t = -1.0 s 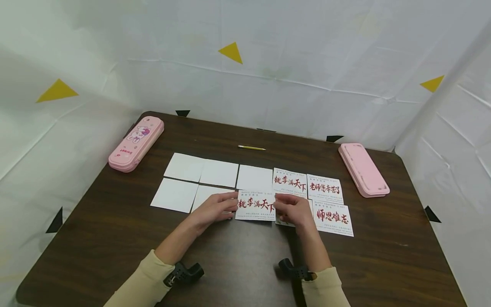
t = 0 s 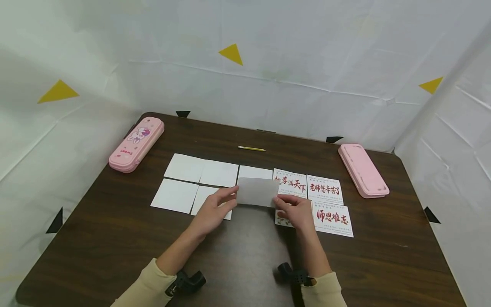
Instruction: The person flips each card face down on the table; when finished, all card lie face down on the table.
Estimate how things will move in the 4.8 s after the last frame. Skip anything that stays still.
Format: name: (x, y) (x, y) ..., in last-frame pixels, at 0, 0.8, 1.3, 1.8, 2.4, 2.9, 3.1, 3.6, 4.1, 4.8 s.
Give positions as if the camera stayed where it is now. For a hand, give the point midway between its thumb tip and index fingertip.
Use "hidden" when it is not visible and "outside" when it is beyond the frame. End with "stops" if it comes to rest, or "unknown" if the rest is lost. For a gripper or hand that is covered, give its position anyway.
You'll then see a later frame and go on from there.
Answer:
white card with red calligraphy 桃李满天下: (257, 192) (252, 206) (253, 207) (258, 208) stops
white card with red calligraphy 桃李满天下: (290, 183) (290, 183) (290, 183) (290, 183) (290, 183) (290, 183) (290, 182) (292, 180) (297, 174) (294, 180)
left hand: (240, 192) (241, 200) (240, 199) (267, 184) (279, 172) (279, 170) (278, 169) (273, 167) (277, 168) (280, 174)
right hand: (275, 196) (272, 208) (273, 208) (303, 189) (309, 185) (308, 184) (308, 184) (310, 181) (313, 172) (312, 178)

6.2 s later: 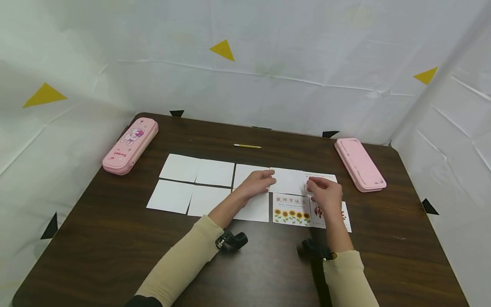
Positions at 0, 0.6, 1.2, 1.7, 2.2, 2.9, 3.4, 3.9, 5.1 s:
left hand: (276, 176) (274, 198) (276, 199) (277, 199) (277, 199) (274, 192) (277, 198) (277, 201) (292, 190)
right hand: (309, 178) (310, 202) (314, 203) (311, 206) (310, 206) (314, 200) (313, 199) (311, 205) (329, 190)

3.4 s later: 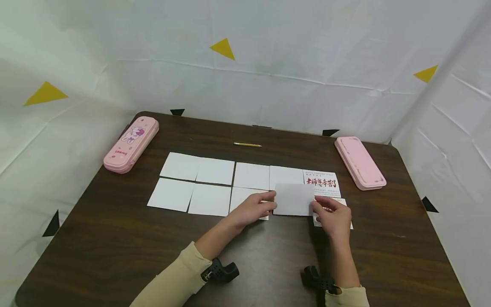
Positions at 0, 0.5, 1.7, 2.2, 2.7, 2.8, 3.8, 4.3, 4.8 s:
white card with red calligraphy 老师您辛苦了: (321, 183) (321, 183) (321, 183) (321, 183) (323, 183) (323, 183) (325, 174) (330, 172) (329, 177)
left hand: (278, 196) (277, 199) (292, 188) (311, 176) (311, 173) (312, 173) (306, 167) (310, 170) (313, 173)
right hand: (313, 197) (311, 203) (329, 188) (338, 181) (336, 184) (337, 184) (343, 177) stops

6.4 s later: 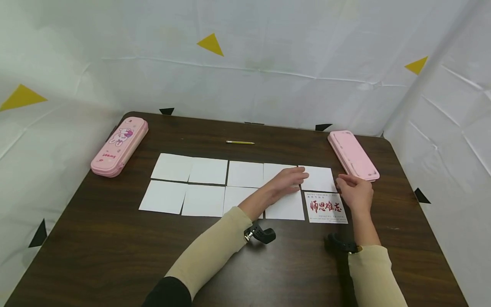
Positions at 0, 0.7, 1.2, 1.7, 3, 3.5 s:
left hand: (305, 173) (316, 198) (316, 199) (313, 196) (311, 197) unknown
right hand: (338, 176) (346, 203) (345, 205) (348, 207) (344, 200) (343, 203)

